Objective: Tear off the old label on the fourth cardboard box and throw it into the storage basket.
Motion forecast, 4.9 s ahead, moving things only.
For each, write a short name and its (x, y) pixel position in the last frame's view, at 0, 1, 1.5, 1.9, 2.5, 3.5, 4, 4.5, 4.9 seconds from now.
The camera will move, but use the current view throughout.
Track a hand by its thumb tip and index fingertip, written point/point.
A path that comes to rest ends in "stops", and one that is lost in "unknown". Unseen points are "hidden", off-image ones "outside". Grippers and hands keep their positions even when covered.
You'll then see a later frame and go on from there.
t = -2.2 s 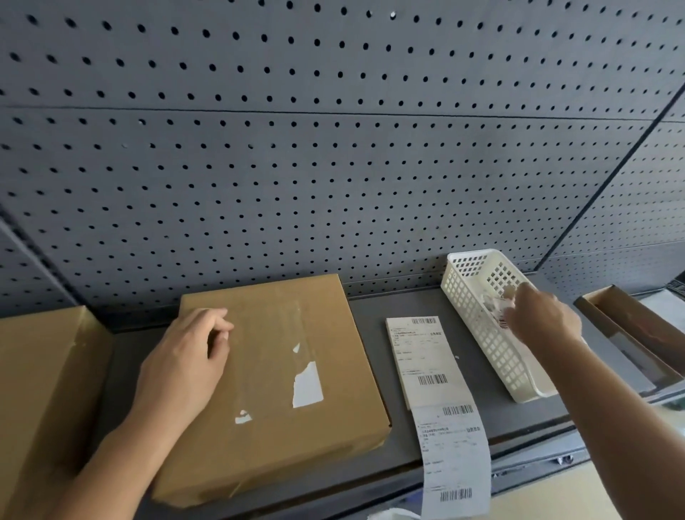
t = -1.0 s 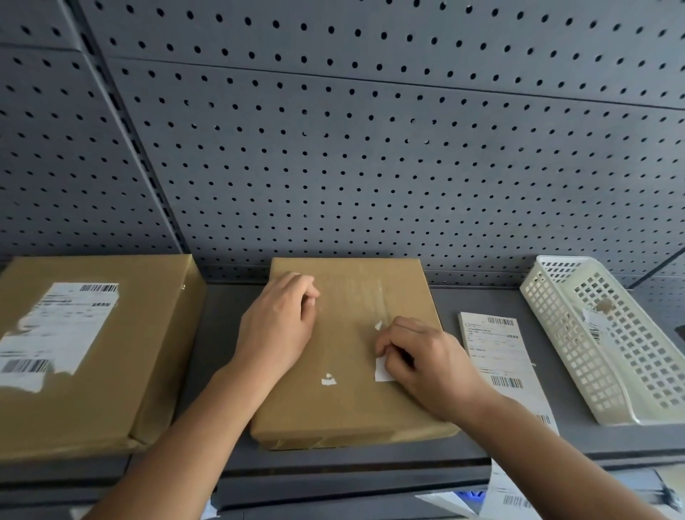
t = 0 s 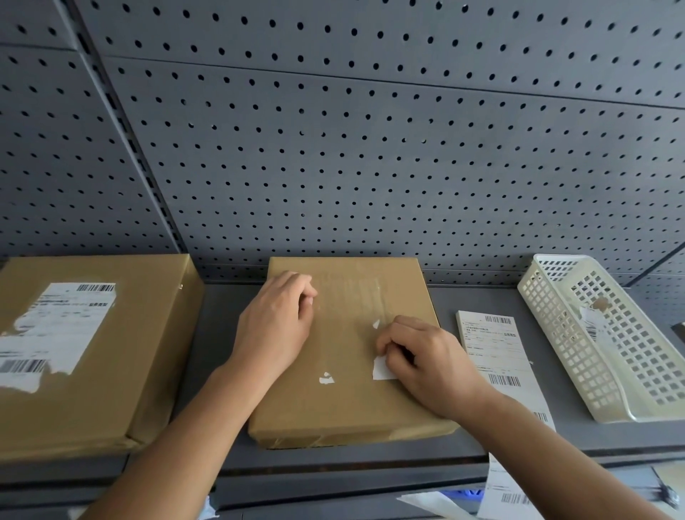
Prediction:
large white label scrap: (382, 368) (393, 367) (407, 337) (513, 283) (587, 313) hidden hidden hidden hidden
right hand: (396, 346)/(383, 355) (401, 346)/(393, 357) (412, 330)/(416, 331) (530, 287)/(529, 286) (604, 326)/(595, 335) (590, 286)/(574, 280) (399, 341)/(387, 340) (398, 344)/(383, 345) (400, 345)/(387, 350)

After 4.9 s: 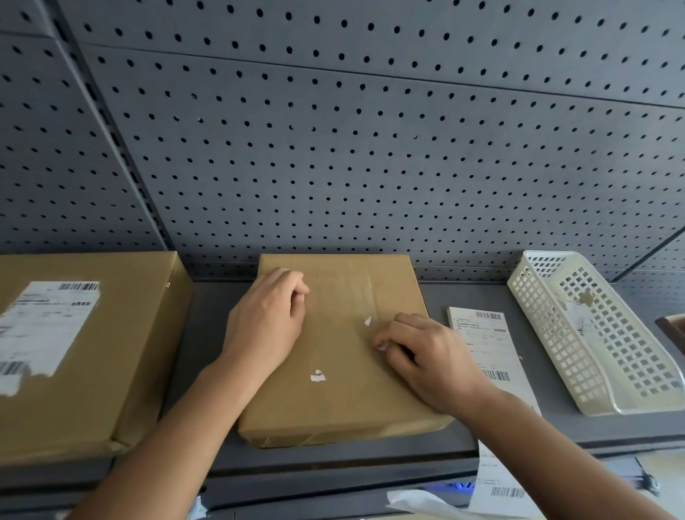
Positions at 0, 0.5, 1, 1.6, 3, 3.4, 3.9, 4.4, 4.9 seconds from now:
right hand: (392, 342)/(379, 347) (407, 339)/(391, 346) (404, 343)/(376, 340) (392, 342)/(387, 345) (374, 322)/(367, 319) (383, 317)/(371, 325) stops

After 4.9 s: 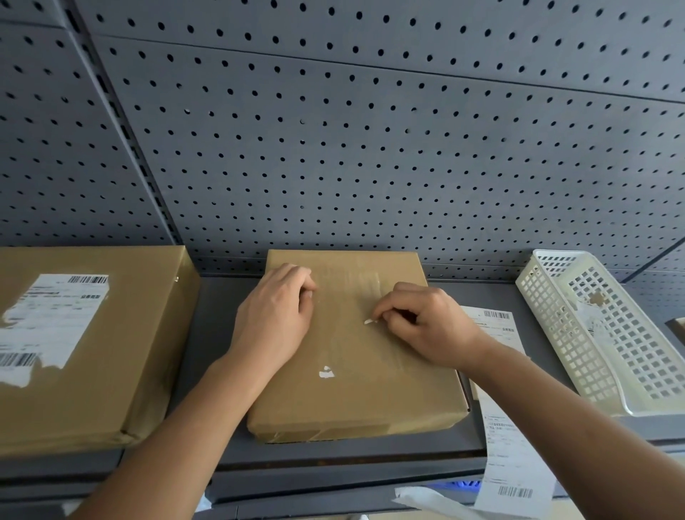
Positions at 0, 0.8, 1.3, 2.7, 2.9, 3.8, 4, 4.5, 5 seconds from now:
tiny white label sliver: (369, 321) (371, 322) (374, 322) (378, 319) (378, 320) (512, 271) hidden hidden hidden
right hand: (391, 316)/(376, 321) (389, 317)/(376, 323) (392, 315)/(379, 324) (385, 319)/(387, 317) (377, 328)/(377, 315) (517, 274)/(520, 269) (610, 280)/(605, 277) (595, 319)/(580, 323) (602, 292)/(590, 286)

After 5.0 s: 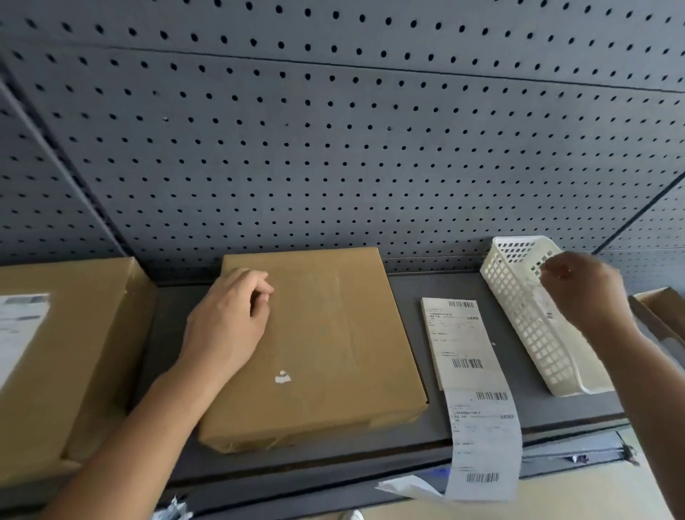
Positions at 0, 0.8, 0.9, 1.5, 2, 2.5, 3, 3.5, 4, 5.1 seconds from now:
small white label scrap: (283, 378) (283, 378) (281, 379) (275, 382) (278, 382) (280, 381) (281, 379) (279, 377) (357, 318) hidden
right hand: (553, 274)/(543, 270) (289, 369)/(272, 382) (294, 367)/(277, 380) (291, 363)/(274, 379) (289, 365)/(269, 381) (297, 366)/(278, 380) (291, 373)/(282, 378) (288, 375)/(289, 378) (365, 319)/(361, 321) (557, 294)/(551, 303)

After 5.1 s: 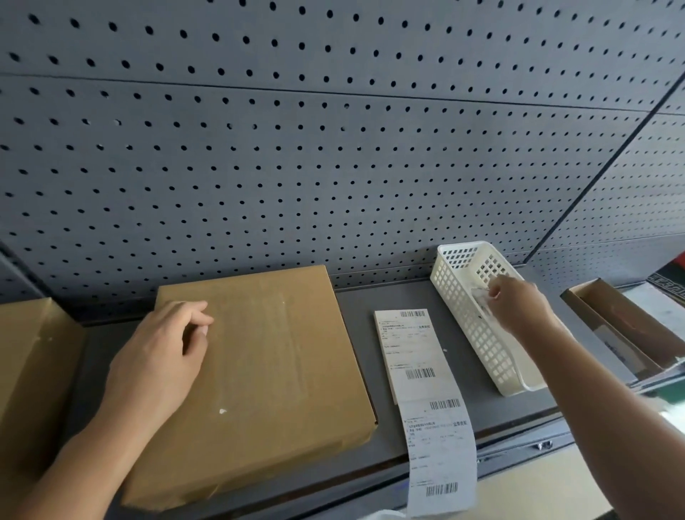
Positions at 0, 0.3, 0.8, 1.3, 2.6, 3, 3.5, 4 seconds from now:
left hand: (201, 332)/(208, 330) (204, 330)/(207, 327) (194, 328)/(200, 326) (193, 328)/(200, 325) (193, 328)/(200, 328) (202, 332)/(206, 326) (246, 323)/(252, 319) (243, 322)/(253, 318)
right hand: (501, 296)/(496, 305) (460, 272)/(445, 271) (240, 396)/(218, 410) (242, 396)/(222, 412) (247, 394)/(228, 414) (396, 301)/(415, 306) (488, 300)/(491, 313) (497, 309)/(488, 319)

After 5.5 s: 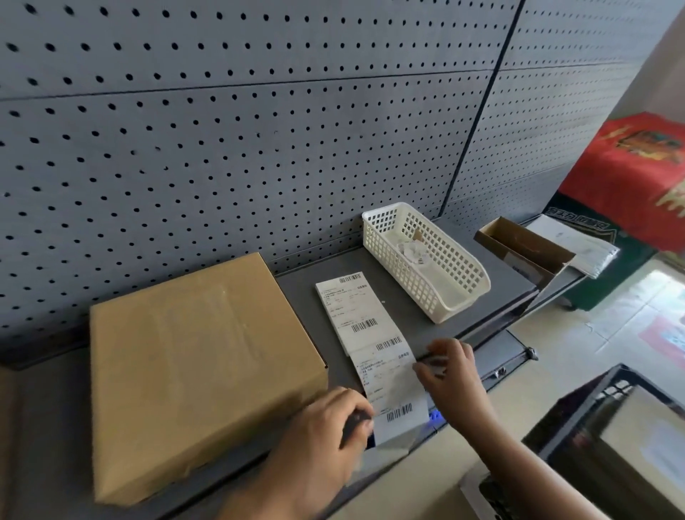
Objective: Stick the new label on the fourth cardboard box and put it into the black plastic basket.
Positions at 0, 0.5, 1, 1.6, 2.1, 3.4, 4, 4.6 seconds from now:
strip of shipping labels: (375, 345) (371, 334) (390, 322) (392, 323) (389, 326) (396, 331) (393, 324) (391, 331)
new shipping label: (390, 381) (390, 368) (408, 341) (401, 314) (393, 306) (405, 306) (438, 257) (508, 187)
left hand: (370, 423)/(371, 419) (393, 403)/(378, 405) (386, 336)/(385, 319) (369, 270)/(392, 274) (371, 270)/(378, 276) (366, 267)/(376, 275) (359, 272)/(364, 277) (371, 312)/(364, 310)
right hand: (413, 366)/(425, 349) (419, 381)/(422, 361) (415, 327)/(411, 282) (387, 282)/(377, 270) (390, 277)/(381, 265) (406, 273)/(398, 244) (481, 238)/(479, 231) (572, 136)/(599, 115)

